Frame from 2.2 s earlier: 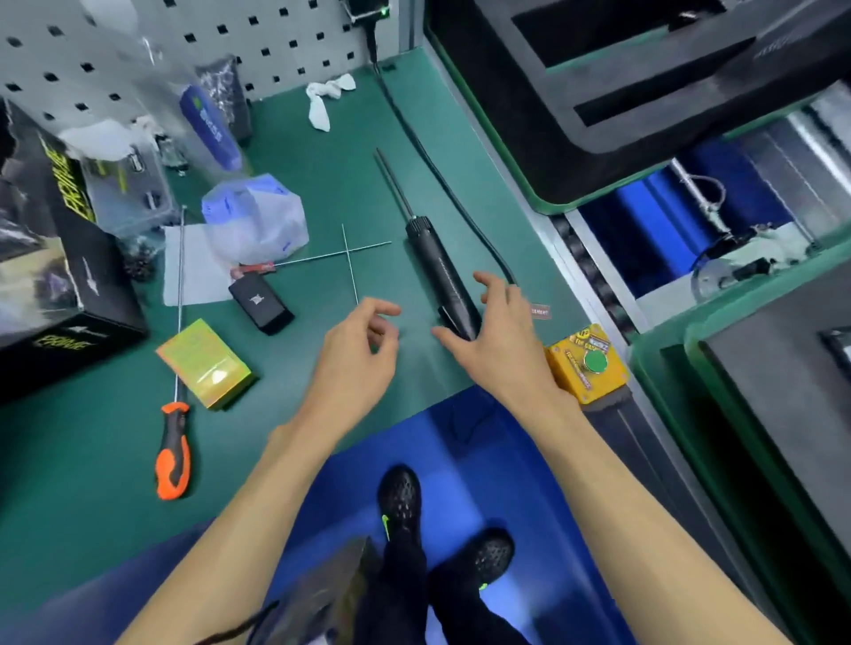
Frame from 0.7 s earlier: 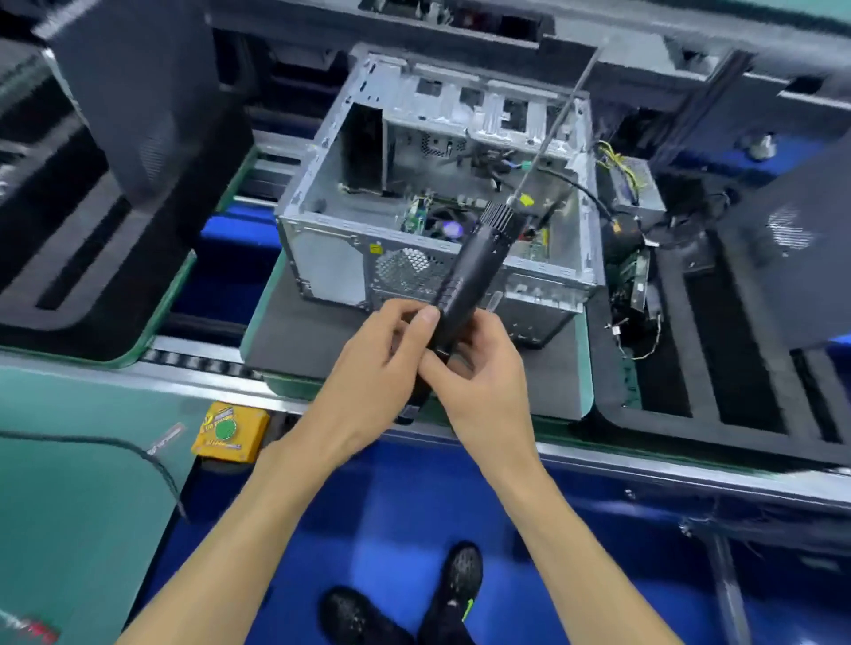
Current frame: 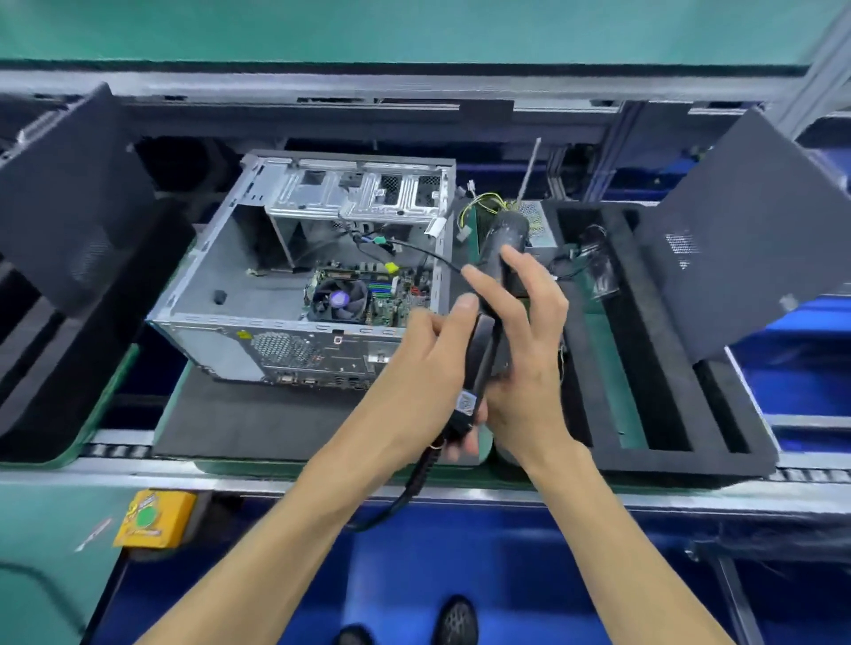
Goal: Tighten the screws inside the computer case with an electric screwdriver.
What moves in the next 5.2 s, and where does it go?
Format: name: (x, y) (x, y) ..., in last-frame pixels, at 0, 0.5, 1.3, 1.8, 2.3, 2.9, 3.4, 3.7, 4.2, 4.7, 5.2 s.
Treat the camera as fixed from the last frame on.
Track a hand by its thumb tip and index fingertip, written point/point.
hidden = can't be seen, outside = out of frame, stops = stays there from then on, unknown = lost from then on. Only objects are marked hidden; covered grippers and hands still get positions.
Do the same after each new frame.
black corded electric screwdriver: (489, 313) (595, 319) (750, 298) (765, 302) (785, 317) (776, 324) (775, 335) (797, 327) (805, 326) (786, 352) (763, 349)
left hand: (479, 299)/(474, 360) (519, 243)/(529, 284) (579, 326)/(588, 325) (546, 262)/(567, 265) (553, 339)/(568, 352) (523, 414)/(527, 419) (540, 415)/(541, 412) (569, 352)/(570, 356) (584, 322)/(589, 327) (544, 379)/(538, 387) (544, 409)/(540, 406)
right hand: (466, 328)/(473, 272) (555, 287)/(580, 276) (743, 269)/(750, 267) (757, 280)/(768, 281) (794, 288)/(776, 302) (763, 303)/(765, 312) (766, 312)/(768, 318) (794, 303)/(796, 307) (808, 296)/(801, 307) (789, 321)/(779, 337) (762, 325)/(759, 335)

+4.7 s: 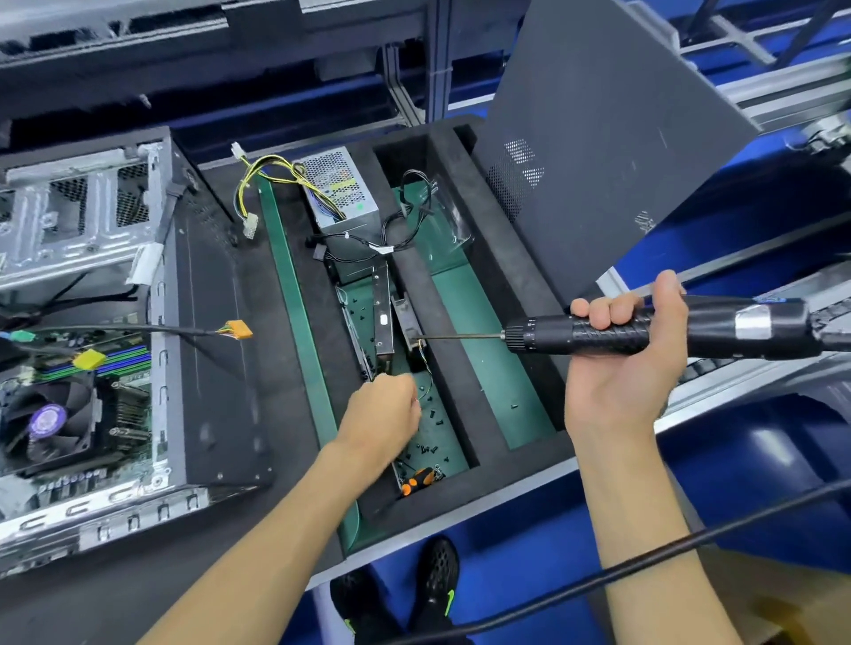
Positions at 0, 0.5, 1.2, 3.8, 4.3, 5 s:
black corded electric screwdriver: (654, 330) (628, 332) (636, 342) hidden hidden outside
left hand: (407, 392)/(404, 402) (423, 417)/(417, 416) (443, 441)/(436, 426) outside outside outside
right hand: (651, 277)/(643, 292) (621, 283)/(620, 295) (634, 294)/(627, 306) unknown

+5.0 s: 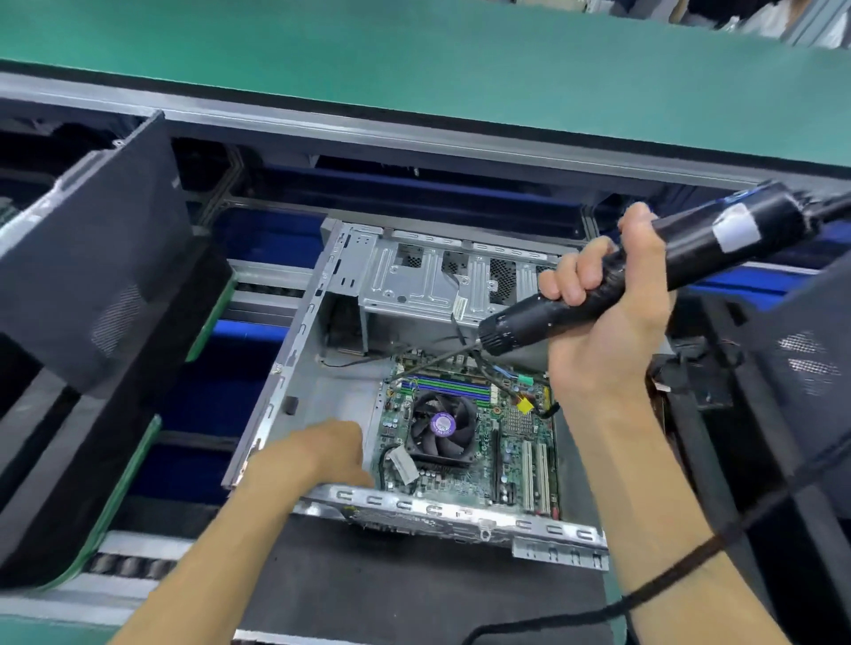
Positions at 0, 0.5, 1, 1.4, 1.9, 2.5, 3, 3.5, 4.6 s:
black corded electric screwdriver: (632, 270) (525, 273) (490, 278) (478, 282) (459, 288) (440, 290) (420, 280) (420, 280) (395, 295)
left hand: (365, 479)/(342, 475) (389, 470)/(373, 448) (366, 470)/(370, 459) (358, 470)/(358, 474) (370, 478)/(363, 480) (371, 473)/(363, 474) stops
right hand: (619, 214)/(614, 238) (483, 237)/(496, 248) (447, 248)/(458, 253) (436, 256)/(445, 260) (416, 264)/(427, 272) (394, 271)/(407, 273) (373, 264)/(385, 270) (371, 264)/(382, 269) (347, 305)/(371, 318)

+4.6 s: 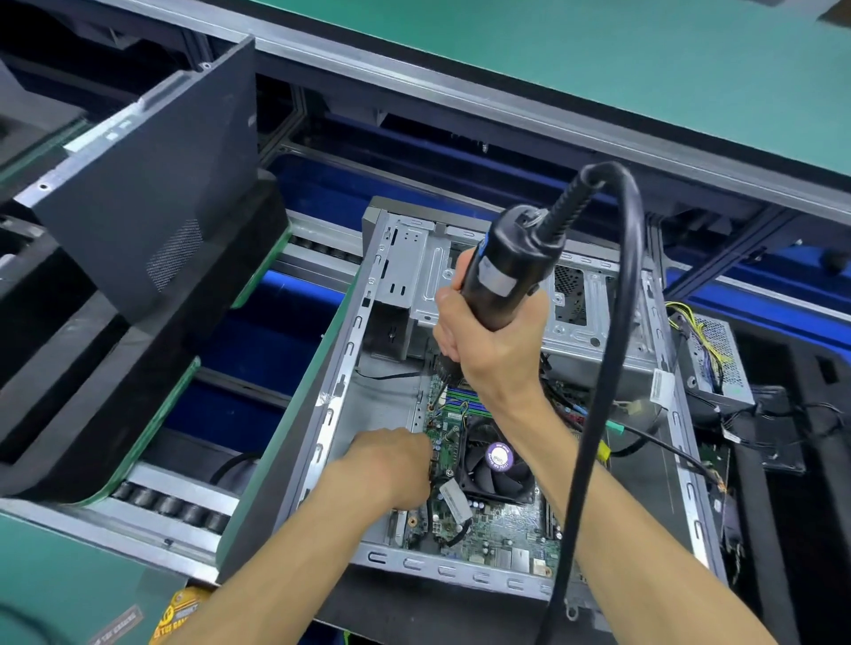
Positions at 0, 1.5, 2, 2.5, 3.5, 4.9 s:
black corded electric screwdriver: (492, 293) (518, 295) (523, 293) (517, 297) (501, 289) hidden
left hand: (410, 470)/(410, 468) (404, 447)/(401, 431) (396, 453)/(393, 438) (393, 458)/(395, 441) (395, 460)/(397, 446) (708, 462)/(737, 501)
right hand: (438, 295)/(457, 313) (534, 257)/(487, 245) (568, 251)/(473, 260) (551, 258)/(459, 282) (541, 250)/(448, 289) unknown

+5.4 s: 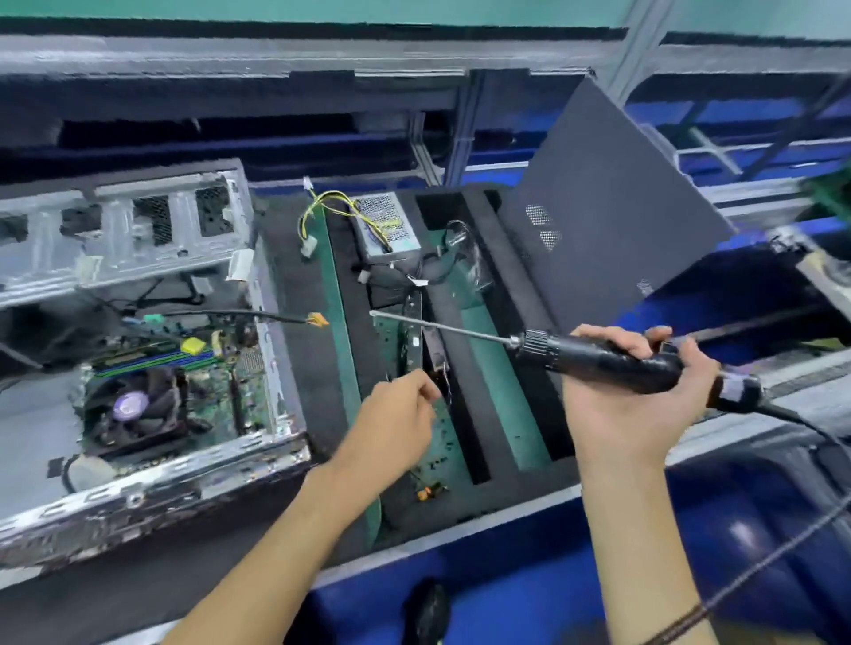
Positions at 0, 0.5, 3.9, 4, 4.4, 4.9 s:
black corded electric screwdriver: hidden (621, 402) hidden outside outside outside
left hand: (416, 400)/(439, 403) (431, 432)/(437, 433) outside/(1, 390) outside/(26, 400) outside outside

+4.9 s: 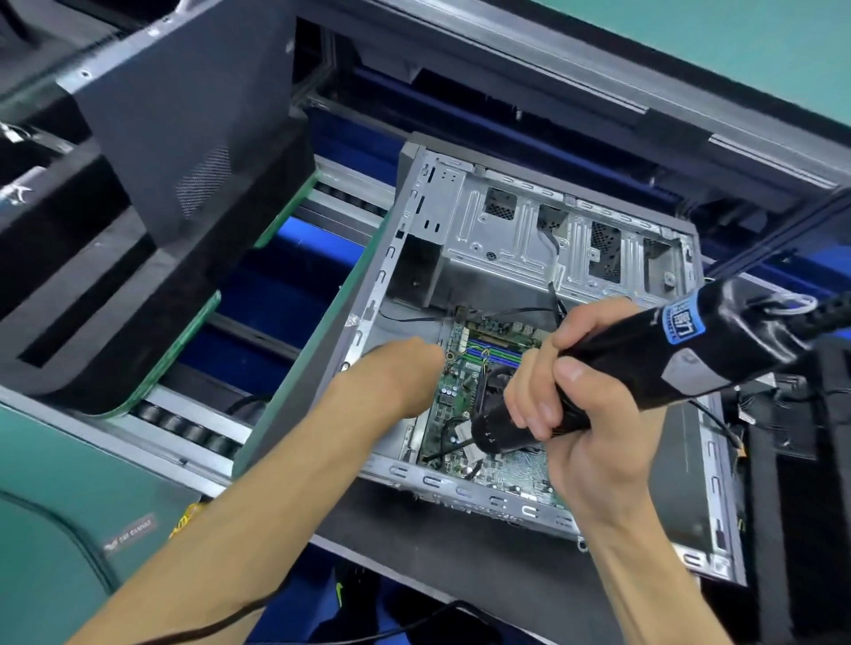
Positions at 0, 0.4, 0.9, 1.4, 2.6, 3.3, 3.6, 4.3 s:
black corded electric screwdriver: (622, 366) (610, 365) (603, 361) (580, 359) (525, 348) (620, 360) (816, 513) outside
left hand: (403, 366)/(418, 378) (403, 368)/(416, 378) (407, 369)/(418, 378) (409, 371)/(421, 377) (423, 373)/(425, 375) (423, 360)/(441, 357) (526, 308)/(556, 318) (773, 613)/(804, 640)
right hand: (547, 364)/(554, 341) (533, 361)/(539, 340) (524, 361)/(530, 340) (503, 359)/(513, 337) (452, 349)/(461, 345) (555, 340)/(543, 277) unknown

